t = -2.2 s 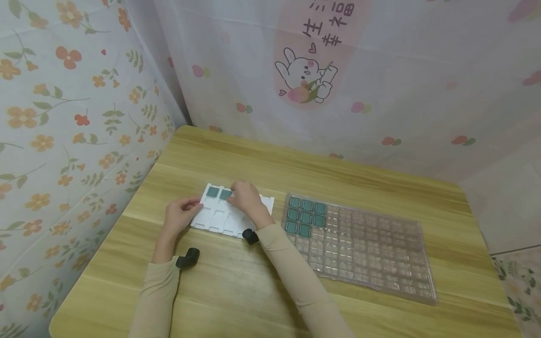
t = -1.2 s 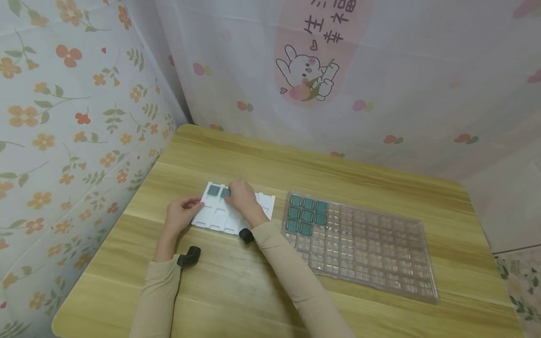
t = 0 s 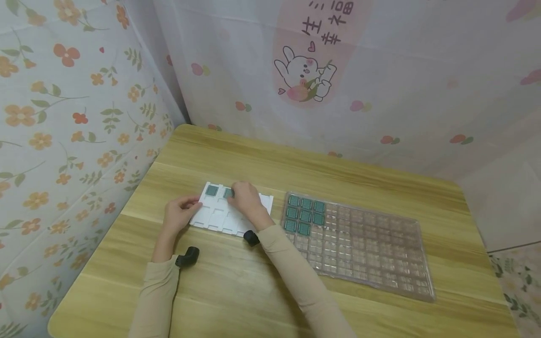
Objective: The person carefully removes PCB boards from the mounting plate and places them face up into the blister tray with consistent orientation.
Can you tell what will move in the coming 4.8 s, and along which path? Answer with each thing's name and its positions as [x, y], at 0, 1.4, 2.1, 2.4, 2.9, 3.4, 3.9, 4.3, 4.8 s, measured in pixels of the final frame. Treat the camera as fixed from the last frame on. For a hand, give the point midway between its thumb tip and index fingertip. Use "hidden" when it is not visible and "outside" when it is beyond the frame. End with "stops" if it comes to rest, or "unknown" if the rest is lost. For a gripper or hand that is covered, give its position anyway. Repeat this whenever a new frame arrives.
green square PCB board: [228, 192] [254, 202] [271, 210] [277, 215] [290, 218] [306, 226] [315, 229] stops
right hand: [233, 197] [258, 204] [274, 213] [280, 216] [294, 221] [311, 227] [321, 231] stops

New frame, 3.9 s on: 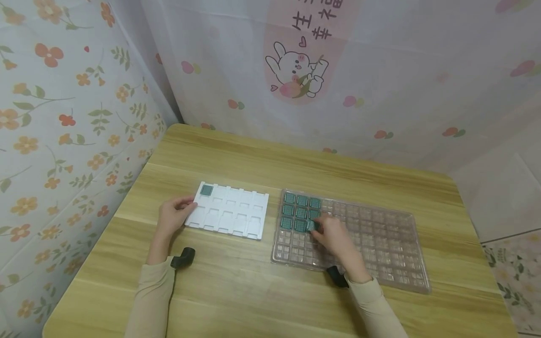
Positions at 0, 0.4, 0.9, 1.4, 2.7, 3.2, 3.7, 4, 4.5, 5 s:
right hand: [317, 227] [318, 228] [318, 229] [318, 230] [318, 229] [315, 225] [300, 214] [291, 209] [277, 200] [257, 196]

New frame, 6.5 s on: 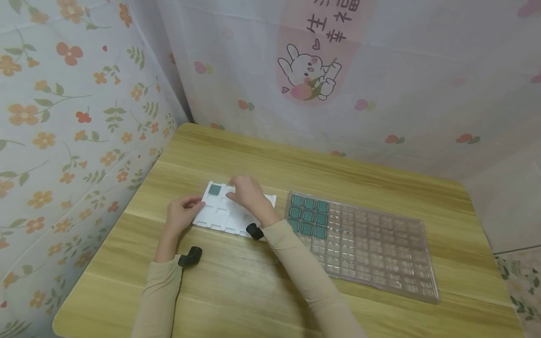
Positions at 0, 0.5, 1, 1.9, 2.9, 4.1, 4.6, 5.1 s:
green square PCB board: [215, 190] [215, 190] [214, 190] [214, 189] [219, 188] [238, 189] [244, 191] [251, 195]
right hand: [230, 189] [223, 189] [220, 192] [219, 194] [225, 193] [242, 195] [248, 195] [254, 198]

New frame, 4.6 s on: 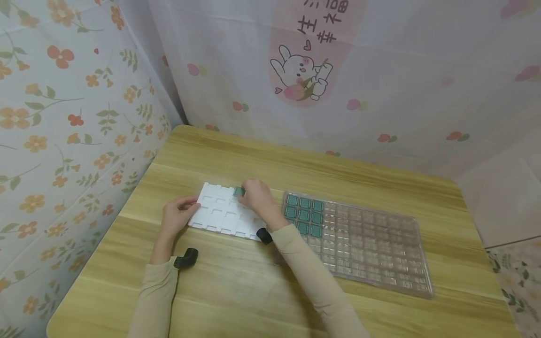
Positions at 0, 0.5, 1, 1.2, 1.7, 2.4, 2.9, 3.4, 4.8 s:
green square PCB board: [239, 192] [246, 195] [250, 200] [255, 202] [265, 207] [274, 214] [282, 217] [288, 220] [301, 237]
right hand: [243, 196] [249, 198] [254, 203] [259, 205] [270, 213] [277, 216] [285, 221] [292, 223] [305, 240]

